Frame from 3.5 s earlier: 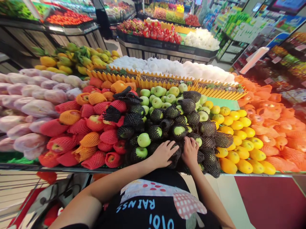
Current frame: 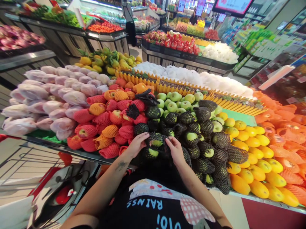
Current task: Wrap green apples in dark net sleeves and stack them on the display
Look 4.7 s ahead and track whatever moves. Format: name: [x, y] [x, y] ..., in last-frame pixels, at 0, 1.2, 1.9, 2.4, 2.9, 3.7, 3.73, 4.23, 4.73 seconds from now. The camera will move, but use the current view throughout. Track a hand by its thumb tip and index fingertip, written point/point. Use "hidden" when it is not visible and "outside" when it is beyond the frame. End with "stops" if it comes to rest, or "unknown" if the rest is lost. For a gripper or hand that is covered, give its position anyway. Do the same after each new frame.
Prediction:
green apple in dark net sleeve: [184, 156] [184, 156] [183, 158] [178, 154] [169, 152] [183, 156] [182, 155] [178, 160] [177, 156]
green apple: [156, 142] [155, 149] [152, 139] [153, 135] [161, 139] [173, 136] stops
dark net sleeve: [156, 141] [157, 149] [155, 147] [159, 142] [162, 136] [170, 135] stops
left hand: [150, 136]/[151, 140] [159, 149]/[154, 140] [153, 139]/[151, 132] [153, 136]/[155, 130] [163, 145]/[162, 129] [176, 156]/[178, 143] [177, 159]/[179, 144] [171, 164]/[171, 147] [171, 147]/[173, 148]
right hand: [166, 140]/[165, 142] [163, 146]/[163, 146] [181, 158]/[182, 152] [176, 163]/[176, 144] [177, 160]/[170, 151] [188, 150]/[185, 145] [188, 151]/[184, 145] [188, 149]/[187, 153] [187, 145]/[179, 147]

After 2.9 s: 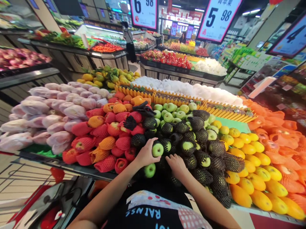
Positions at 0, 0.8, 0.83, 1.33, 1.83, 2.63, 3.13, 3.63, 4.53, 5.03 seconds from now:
green apple in dark net sleeve: [166, 163] [178, 166] [177, 165] [174, 170] [173, 166] [180, 156] [173, 156] [176, 159] stops
green apple: [157, 149] [168, 146] [168, 146] [168, 146] [168, 146] [154, 153] [153, 152] [158, 154] [157, 154] [152, 152]
dark net sleeve: [158, 146] [166, 145] [166, 145] [166, 145] [166, 145] [152, 148] [157, 150] [162, 151] [156, 156] [156, 153]
left hand: [159, 156]/[158, 139] [172, 166]/[174, 152] [173, 169]/[175, 153] [167, 175]/[168, 157] [167, 157]/[169, 158] [159, 149]/[160, 143] [154, 160]/[158, 145] [159, 163]/[162, 145] [156, 166]/[160, 144] [150, 162]/[156, 144]
right hand: [175, 171]/[167, 162] [184, 160]/[181, 155] [183, 160]/[180, 155] [183, 158]/[183, 162] [182, 155]/[175, 156] [177, 163]/[182, 148] [176, 162]/[171, 148] [164, 159]/[165, 164] [161, 159]/[156, 145] [162, 165]/[158, 147]

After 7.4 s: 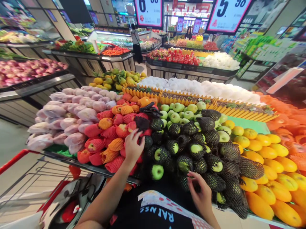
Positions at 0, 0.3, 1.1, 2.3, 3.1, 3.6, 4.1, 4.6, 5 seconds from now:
dark net sleeve: [142, 123] [185, 185] [195, 187] [210, 186] [199, 189] [200, 178] [187, 153] [186, 154] [191, 166]
green apple: [171, 125] [171, 125] [171, 125] [175, 117] [185, 150] [185, 151] [185, 152] [184, 155] [189, 166]
left hand: [145, 138]/[145, 134] [174, 177]/[171, 184] [182, 179]/[181, 177] [180, 118]/[173, 113] [186, 158]/[186, 145] [198, 168]/[196, 172] [178, 143]/[180, 144] [177, 146]/[177, 147] [181, 158]/[178, 160]
right hand: [188, 180]/[188, 174] [194, 171]/[176, 176] [191, 175]/[190, 171] [209, 176]/[205, 170] [192, 178]/[191, 176] [201, 169]/[199, 162] [190, 150]/[191, 152] [191, 152]/[190, 153] [200, 160]/[195, 161]

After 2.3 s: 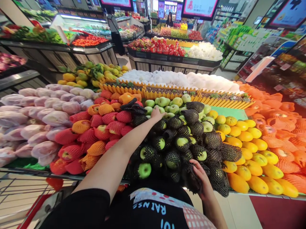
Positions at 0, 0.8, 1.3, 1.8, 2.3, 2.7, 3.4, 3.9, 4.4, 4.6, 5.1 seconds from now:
dark net sleeve: [192, 177] [183, 181] [180, 172] [171, 148] [170, 149] [173, 161] [165, 183] [160, 179] [157, 183] [156, 181] [165, 176]
green apple: [160, 111] [170, 145] [169, 147] [171, 147] [170, 150] [172, 161] [169, 181] [164, 177] [164, 181] [162, 179] [167, 175]
left hand: [166, 113]/[158, 108] [173, 152]/[172, 139] [180, 162]/[180, 165] [164, 138]/[166, 139] [162, 142]/[163, 142] [165, 154]/[163, 155] [161, 165]/[165, 179] [157, 172]/[163, 171] [158, 176]/[163, 173] [163, 177]/[162, 173] [161, 176]/[165, 169]
right hand: [193, 167]/[190, 161] [178, 171]/[178, 169] [183, 162]/[183, 155] [175, 144]/[176, 146] [176, 146]/[176, 146] [183, 153]/[180, 154] [176, 174]/[175, 173] [176, 177]/[171, 171] [174, 177]/[169, 165] [165, 197]/[170, 164] [171, 172]/[175, 160]

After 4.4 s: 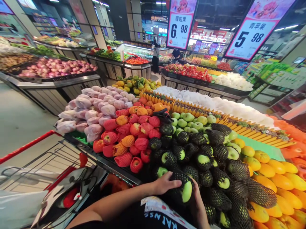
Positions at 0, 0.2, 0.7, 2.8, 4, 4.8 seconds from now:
dark net sleeve: [180, 188] [180, 186] [189, 185] hidden hidden hidden
green apple: [185, 190] [184, 188] [189, 185] hidden hidden hidden
green apple: [187, 130] [187, 130] [187, 130] [184, 122] [180, 169] [182, 166]
left hand: [181, 183]/[182, 183] [185, 186]/[181, 183] [185, 183]/[186, 180] [188, 110]/[188, 113] [179, 179]/[186, 162] [166, 122]/[165, 121]
right hand: [195, 191]/[188, 178] [185, 206]/[191, 177] [192, 185]/[196, 175] unknown

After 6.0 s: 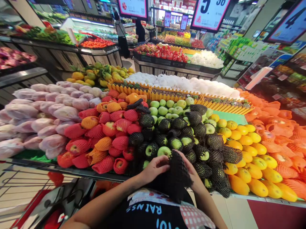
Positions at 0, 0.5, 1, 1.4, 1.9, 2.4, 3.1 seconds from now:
green apple: [164, 153] [164, 153] [164, 153] [164, 153] [164, 153] [166, 153] [166, 161]
dark net sleeve: [177, 175] [171, 178] [165, 184] [172, 175] [170, 158] [161, 162] [166, 162]
left hand: [171, 166]/[171, 163] [173, 171]/[176, 169] [171, 179]/[171, 174] [169, 162]/[169, 163] [162, 147]/[159, 148] [164, 148]/[163, 141] [162, 151]/[162, 152]
right hand: [181, 165]/[174, 155] [173, 173]/[172, 160] [170, 179]/[174, 179] [174, 166]/[176, 170] [181, 153]/[185, 156] [164, 169]/[165, 168] [174, 160]/[174, 155]

